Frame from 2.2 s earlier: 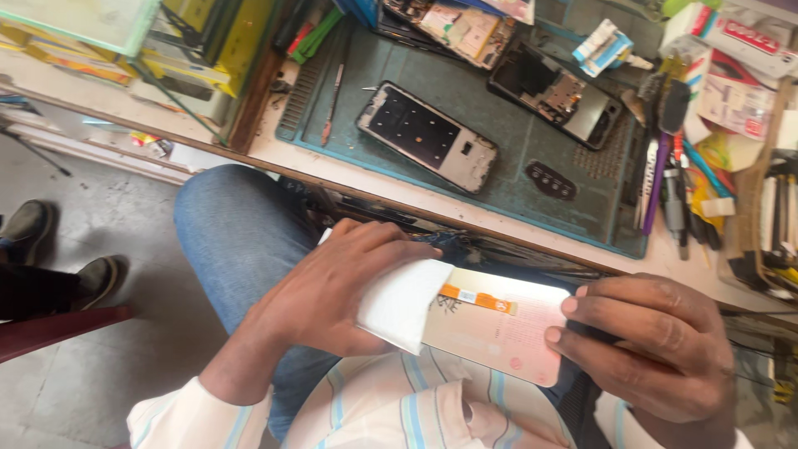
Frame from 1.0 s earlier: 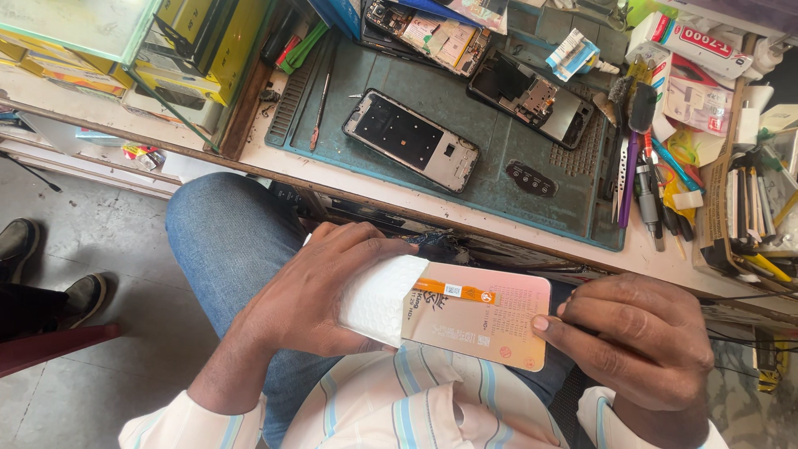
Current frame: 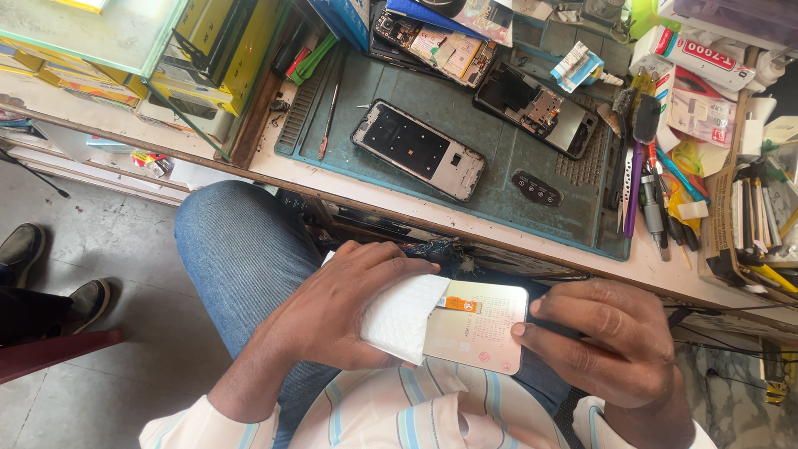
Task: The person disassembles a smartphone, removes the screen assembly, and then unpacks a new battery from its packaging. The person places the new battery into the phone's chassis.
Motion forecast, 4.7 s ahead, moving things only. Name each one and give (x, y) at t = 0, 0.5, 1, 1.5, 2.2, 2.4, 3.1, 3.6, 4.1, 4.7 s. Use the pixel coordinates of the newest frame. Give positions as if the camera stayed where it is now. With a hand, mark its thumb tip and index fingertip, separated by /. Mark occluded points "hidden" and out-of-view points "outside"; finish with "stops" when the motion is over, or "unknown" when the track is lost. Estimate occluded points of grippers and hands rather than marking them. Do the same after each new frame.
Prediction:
black replacement screen with orange flex cable: (464, 322) (462, 338) hidden hidden hidden hidden hidden hidden hidden hidden
white padded sleeve: (398, 314) (409, 330) (409, 324) (394, 311) (393, 310) (392, 309) (393, 309) (392, 307) (391, 311) (394, 329)
phone chassis with copper-shielded board: (418, 150) (418, 150) (418, 150) (411, 140) (445, 100) (441, 117) (434, 135) (425, 127) (459, 121) (459, 121)
left hand: (409, 371)/(429, 264) (409, 394)/(446, 281) (412, 377)/(450, 294) (400, 357)/(429, 281) (397, 353)/(428, 284) (396, 351)/(428, 281) (396, 352)/(428, 282) (395, 346)/(427, 280) (391, 353)/(426, 288) (400, 378)/(430, 310)
right hand: (519, 337)/(523, 325) (488, 351)/(490, 332) (453, 280)/(458, 243) (424, 190)/(433, 127) (489, 94)/(479, 100) (493, 103)/(477, 117) (478, 124)/(471, 118) (475, 137)/(468, 108) (451, 261)/(444, 248) (431, 344)/(430, 315)

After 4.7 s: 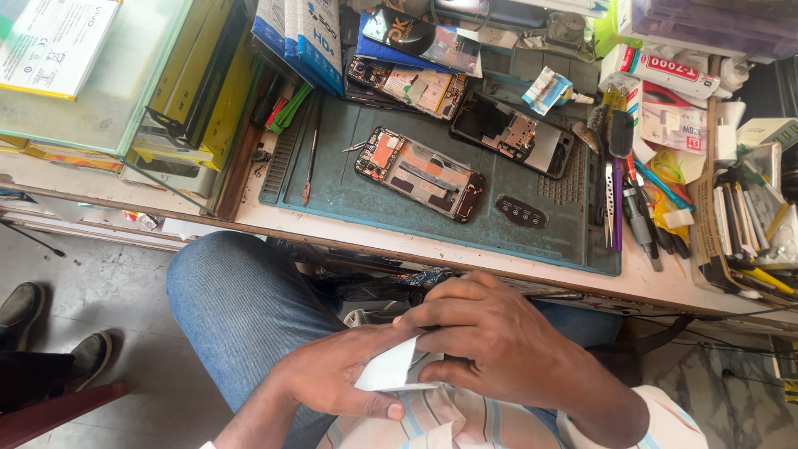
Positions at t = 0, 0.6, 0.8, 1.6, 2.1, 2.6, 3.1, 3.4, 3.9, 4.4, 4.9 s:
black replacement screen with orange flex cable: hidden (515, 359) (570, 274) (381, 153) (483, 165) (498, 202) (522, 232) (516, 225) (521, 221) (532, 219) (535, 219)
white padded sleeve: (390, 368) (400, 365) (389, 336) (509, 330) (489, 233) (447, 198) (461, 197) (458, 191) (466, 189) (477, 187) (478, 191)
left hand: (398, 419)/(426, 344) (396, 427)/(447, 335) (392, 380)/(431, 311) (506, 299)/(529, 288) (440, 215)/(452, 203) (436, 215)/(446, 202) (482, 226)/(490, 215) (454, 227)/(450, 203) (445, 226)/(430, 191) (446, 235)/(430, 188) (271, 193)/(264, 161)
right hand: (425, 383)/(422, 354) (597, 360)/(591, 333) (667, 243)/(669, 239) (487, 102)/(489, 82) (572, 146)/(579, 128) (559, 213)/(588, 169) (496, 278)/(518, 216) (496, 262)/(514, 213) (499, 263)/(519, 210) (512, 258)/(531, 209) (520, 264)/(540, 208)

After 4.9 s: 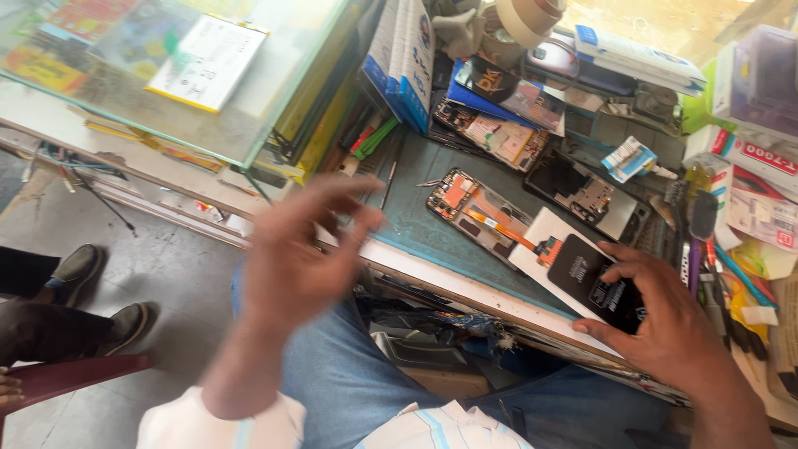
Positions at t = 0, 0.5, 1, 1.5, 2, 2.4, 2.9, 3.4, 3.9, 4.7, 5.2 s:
black replacement screen with orange flex cable: (602, 287) (602, 289) (576, 277) (568, 263) (560, 250) (565, 262) (575, 262) (564, 266) (557, 274) (560, 279) (562, 282)
white padded sleeve: (546, 247) (551, 251) (538, 260) (553, 278) (540, 267) (535, 250) (542, 240) (528, 250) (527, 254) (566, 308) (536, 273)
phone chassis with copper-shielded board: (483, 217) (483, 217) (483, 217) (483, 217) (483, 217) (483, 217) (483, 217) (483, 217) (483, 217) (456, 197) (432, 175)
white phone battery with yellow edges: (207, 64) (207, 64) (308, 104) (445, 240) (464, 212) (472, 213) (485, 223) (497, 226) (497, 227) (492, 218) (492, 218)
left hand: (372, 220)/(371, 190) (247, 89)/(167, 0) (326, 138)/(288, 38) (429, 234)/(422, 187) (454, 217)/(439, 173) (462, 221)/(445, 177) (476, 232)/(458, 183) (489, 239)/(467, 192) (491, 244)/(462, 184) (479, 242)/(466, 216) (477, 244)/(468, 223)
right hand: (579, 328)/(609, 277) (566, 323)/(595, 266) (531, 282)/(550, 243) (516, 235)/(513, 209) (531, 256)/(533, 229) (524, 282)/(537, 244) (538, 271)/(554, 242) (524, 278)/(543, 245) (515, 285)/(536, 254) (489, 256)/(500, 221) (488, 212)/(486, 199)

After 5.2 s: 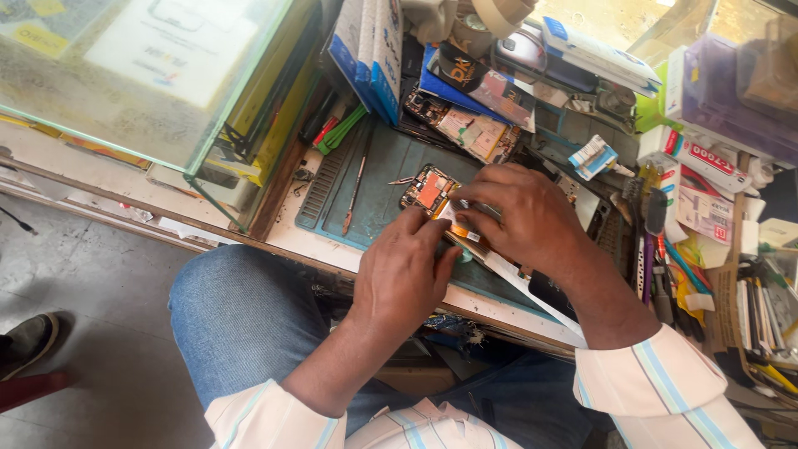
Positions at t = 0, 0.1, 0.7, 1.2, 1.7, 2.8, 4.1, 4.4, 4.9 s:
black replacement screen with orange flex cable: (555, 294) (555, 294) (555, 294) (569, 281) (569, 283) (549, 276) (558, 295) stops
white padded sleeve: (521, 279) (521, 279) (521, 279) (521, 248) (523, 247) (510, 235) hidden hidden hidden
phone chassis with copper-shielded board: (446, 203) (438, 201) (447, 215) (483, 218) (519, 233) (480, 215) (439, 195) (438, 195) (438, 186)
left hand: (454, 250)/(444, 227) (453, 252)/(442, 228) (445, 243)/(431, 205) (446, 231)/(408, 166) (467, 246)/(412, 159) (454, 255)/(411, 174) (451, 256)/(409, 175) stops
right hand: (464, 215)/(462, 201) (464, 216)/(458, 198) (472, 235)/(474, 212) (527, 296)/(541, 234) (531, 302)/(538, 254) (517, 297)/(526, 250) (461, 231)/(449, 212) stops

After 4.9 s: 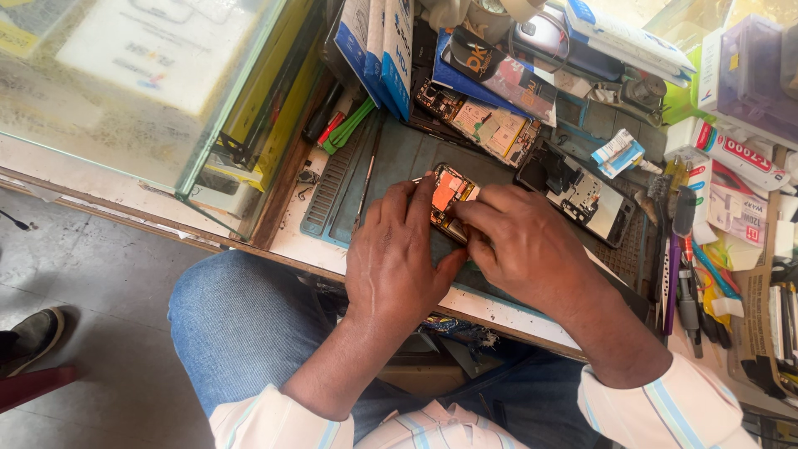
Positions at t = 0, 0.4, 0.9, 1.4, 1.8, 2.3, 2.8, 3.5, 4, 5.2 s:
phone chassis with copper-shielded board: (458, 203) (461, 211) (464, 220) (464, 216) (469, 220) (475, 222) (481, 224) (470, 233) (461, 269) (464, 263)
white phone battery with yellow edges: (480, 225) (480, 225) (480, 225) (480, 225) (480, 225) (480, 225) (495, 233) (486, 247) (484, 283) (491, 280)
left hand: (458, 260)/(421, 175) (458, 257)/(424, 176) (462, 258)/(423, 182) (462, 256)/(423, 182) (462, 257)/(425, 184) (452, 244)/(431, 182) (440, 235)/(427, 180) (445, 298)/(438, 282) (451, 320)/(456, 322) (452, 293)/(453, 293)
right hand: (472, 239)/(463, 215) (469, 236)/(464, 213) (479, 217)/(467, 203) (482, 219)/(465, 202) (482, 217)/(465, 196) (488, 212)/(472, 198) (492, 210)/(480, 186) (477, 277)/(476, 192) (477, 313)/(461, 239) (484, 311)/(471, 239)

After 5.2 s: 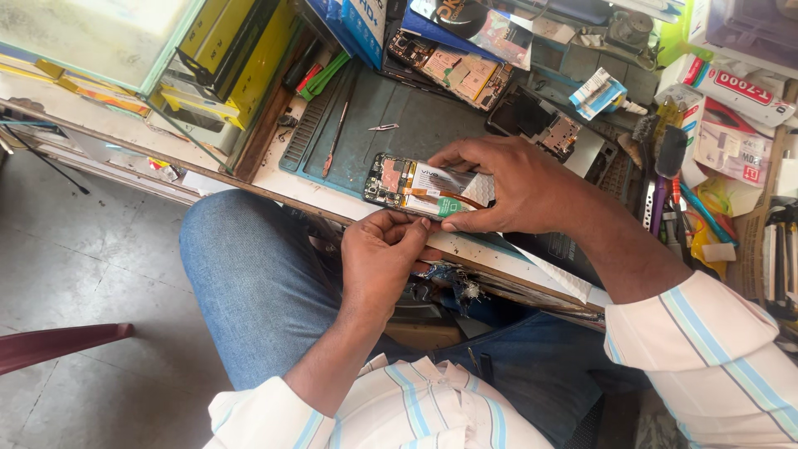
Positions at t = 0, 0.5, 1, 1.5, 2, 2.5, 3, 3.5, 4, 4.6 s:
right hand: (449, 231)/(436, 164) (448, 234)/(433, 166) (450, 235)/(412, 175) stops

